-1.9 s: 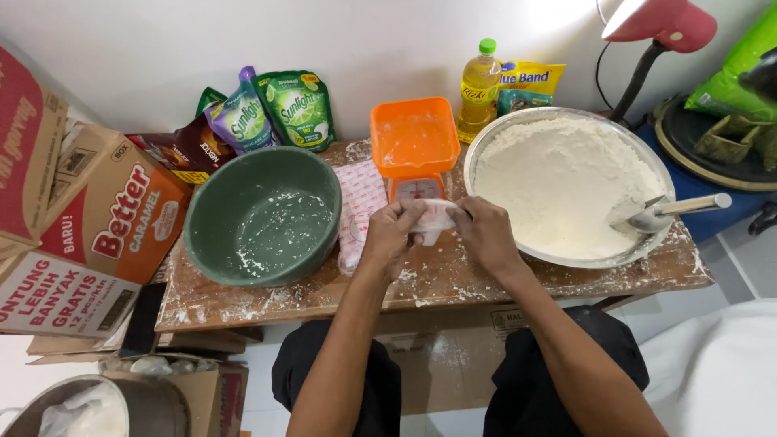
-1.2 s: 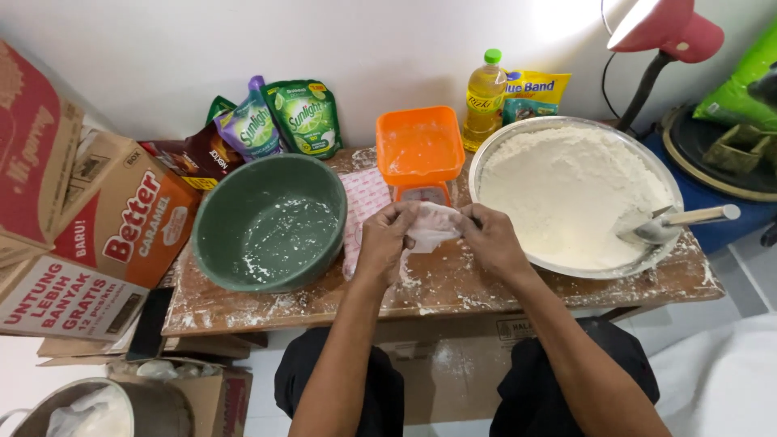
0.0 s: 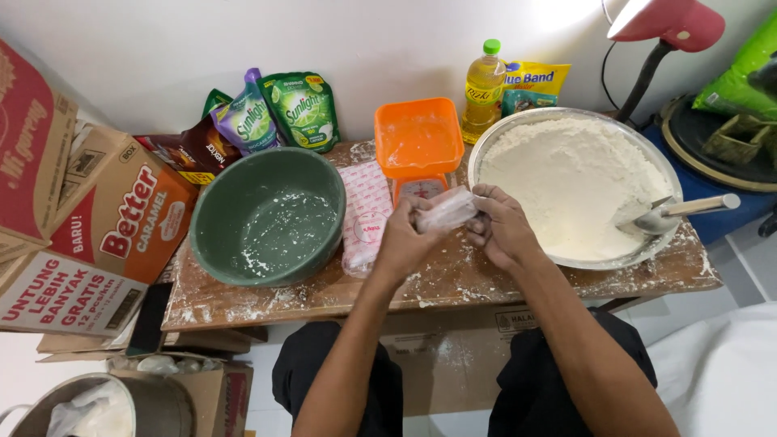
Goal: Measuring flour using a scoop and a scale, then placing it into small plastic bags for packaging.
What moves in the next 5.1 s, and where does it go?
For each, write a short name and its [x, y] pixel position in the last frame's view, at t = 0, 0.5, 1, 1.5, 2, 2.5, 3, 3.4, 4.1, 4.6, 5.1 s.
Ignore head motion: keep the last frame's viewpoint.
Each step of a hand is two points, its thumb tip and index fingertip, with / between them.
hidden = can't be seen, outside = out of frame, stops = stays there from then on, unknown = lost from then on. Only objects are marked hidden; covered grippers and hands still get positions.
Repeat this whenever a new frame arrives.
small clear plastic bag: [444, 211] [443, 229] [446, 217] [437, 225] [439, 210] [435, 216] [450, 222] [432, 207] [431, 207] [436, 208] [435, 223]
left hand: [453, 232]/[432, 208] [435, 204]/[446, 212] [444, 222]/[439, 217] [435, 213]/[432, 222] [431, 218]/[419, 213] [409, 203]/[414, 212] [442, 224]/[440, 227] [427, 217]/[424, 207] [424, 215]/[416, 207] [434, 221]/[421, 215] [415, 218]/[419, 221]
right hand: [475, 201]/[475, 191] [453, 209]/[458, 191] [454, 209]/[456, 200] [438, 238]/[444, 216] [453, 207]/[459, 223] [447, 214]/[443, 214] [446, 221]/[460, 191] [443, 225]/[461, 200] [448, 216]/[456, 213] [463, 207]/[461, 199] [448, 217]/[448, 217]

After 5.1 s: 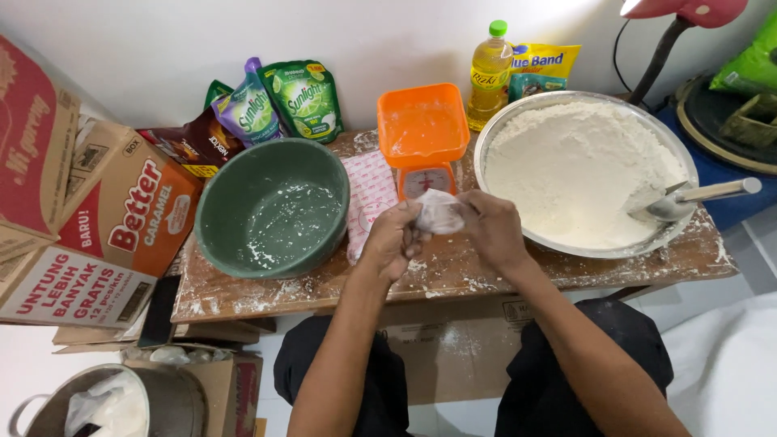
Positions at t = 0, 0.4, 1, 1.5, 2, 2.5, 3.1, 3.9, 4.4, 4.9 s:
small clear plastic bag: [438, 212] [442, 211] [437, 200] [448, 206] [444, 220] [449, 202] [541, 188] [574, 178] [579, 173] [590, 165]
metal flour scoop: [681, 199] [681, 199] [681, 199] [681, 199] [681, 199] [681, 199] [681, 199] [650, 207] [702, 170] [685, 176]
left hand: [418, 208]/[422, 211] [420, 203]/[429, 207] [431, 210]/[427, 205] [438, 220]/[438, 217] [436, 219]/[432, 221] [434, 186]/[429, 203] [534, 161]/[525, 171] [561, 156]/[551, 161] [565, 150]/[556, 159] [570, 139]/[561, 150]
right hand: [452, 207]/[451, 207] [471, 191]/[472, 184] [438, 220]/[457, 195] [450, 224]/[462, 196] [443, 221]/[454, 207] [469, 214]/[472, 181] [547, 195]/[573, 167] [669, 185]/[672, 201] [747, 165]/[756, 200] [707, 204]/[722, 212]

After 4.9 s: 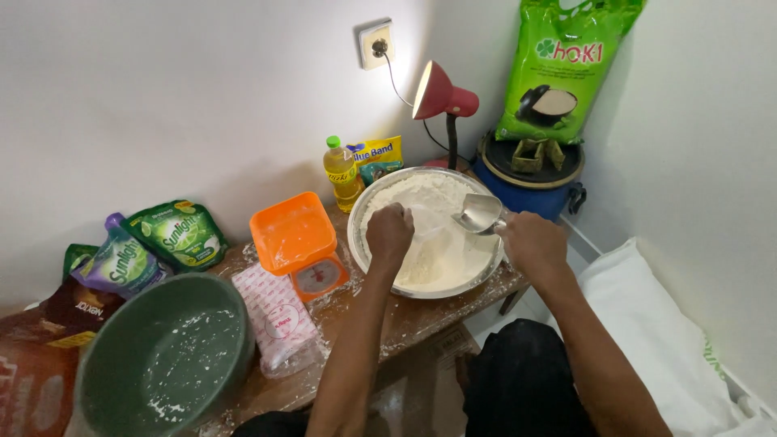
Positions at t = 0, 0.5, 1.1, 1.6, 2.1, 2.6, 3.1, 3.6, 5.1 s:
small clear plastic bag: [426, 226] [426, 227] [427, 230] [430, 240] [439, 243] [431, 239] [428, 243] [429, 238] [291, 230]
metal flour scoop: [486, 216] [475, 212] [482, 215] [465, 240] [451, 235] [455, 229] [481, 247] hidden [485, 245]
left hand: [406, 213]/[404, 220] [407, 213]/[404, 219] [409, 215]/[406, 218] [420, 224]/[418, 225] [421, 229]/[425, 236] [411, 230]/[414, 233] [410, 232]/[412, 234] [411, 226]/[412, 227] [277, 216]/[279, 214]
right hand: [502, 232]/[514, 234] [483, 224]/[496, 227] [493, 225]/[504, 228] [482, 246]/[489, 248] [469, 233]/[475, 244] [487, 233]/[487, 243] [496, 235]/[499, 243] [454, 220]/[463, 209] [301, 220]/[313, 222]

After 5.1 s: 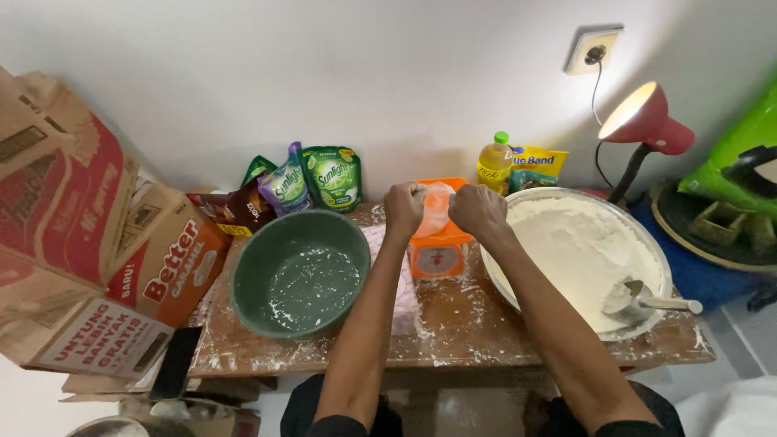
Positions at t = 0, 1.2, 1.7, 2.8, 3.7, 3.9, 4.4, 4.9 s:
small clear plastic bag: [435, 208] [438, 213] [438, 213] [442, 209] [540, 264] [559, 279] [567, 274] [568, 271]
metal flour scoop: [640, 302] [640, 302] [640, 302] [640, 302] [640, 302] [640, 302] [620, 295] [644, 296]
left hand: [426, 191]/[428, 189] [396, 234]/[386, 224] [395, 250]/[386, 239] [429, 200]/[426, 213] [540, 236]/[527, 239] [557, 254]/[543, 260] [558, 251]/[551, 257] [558, 248]/[552, 254]
right hand: [454, 203]/[461, 208] [479, 229]/[499, 237] [484, 245]/[498, 252] [452, 204]/[461, 220] [563, 249]/[564, 261] [577, 270]/[584, 282] [630, 304]/[637, 309] [670, 309]/[669, 328]

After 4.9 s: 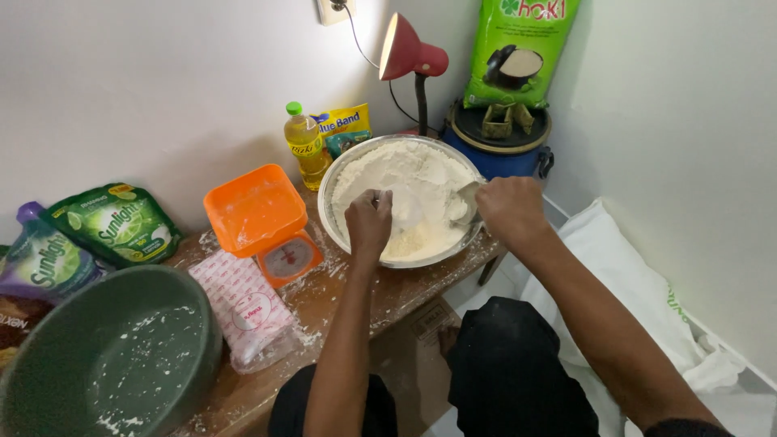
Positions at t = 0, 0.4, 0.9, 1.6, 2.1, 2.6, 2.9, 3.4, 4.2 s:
metal flour scoop: [470, 200] [473, 196] [465, 195] [460, 208] [433, 208] [428, 204] [478, 194] [470, 210] [474, 209]
left hand: [388, 192]/[387, 200] [389, 192]/[389, 197] [389, 192]/[389, 197] [394, 200]/[396, 206] [401, 202]/[405, 210] [399, 205]/[403, 209] [391, 201]/[395, 204] [390, 200]/[395, 204] [387, 194]/[389, 192]
right hand: [491, 202]/[496, 217] [496, 209]/[502, 213] [485, 213]/[488, 218] [477, 224]/[490, 235] [454, 219]/[464, 221] [458, 204]/[462, 216] [514, 190]/[518, 203] [486, 198]/[488, 210] [408, 203]/[418, 213]

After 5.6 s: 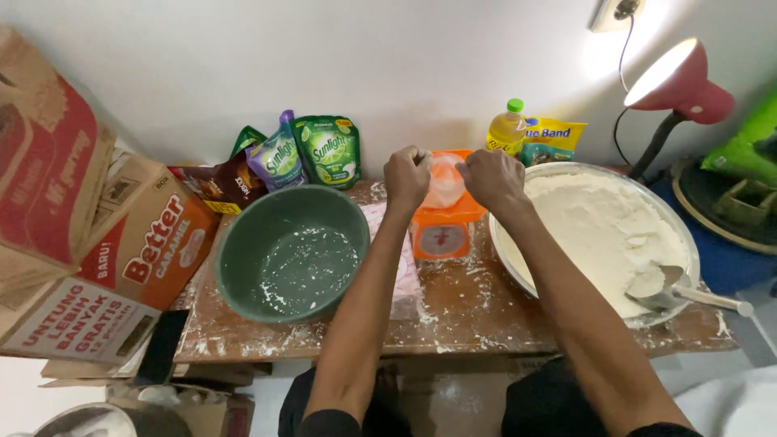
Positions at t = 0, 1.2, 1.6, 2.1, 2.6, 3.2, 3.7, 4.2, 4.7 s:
small clear plastic bag: [444, 181] [442, 180] [442, 180] [442, 180] [442, 180] [445, 174] [451, 171] [513, 168] [556, 234]
left hand: [428, 157]/[426, 164] [390, 241]/[387, 233] [397, 253]/[393, 245] [401, 253]/[396, 246] [405, 197]/[404, 191] [429, 162]/[415, 153] [440, 160]/[438, 153] [502, 161]/[502, 149] [558, 208]/[548, 200]
right hand: [461, 165]/[469, 176] [505, 241]/[511, 240] [513, 251]/[518, 246] [499, 244]/[503, 237] [491, 206]/[491, 205] [466, 160]/[472, 183] [464, 168]/[467, 179] [532, 162]/[530, 175] [580, 216]/[581, 221]

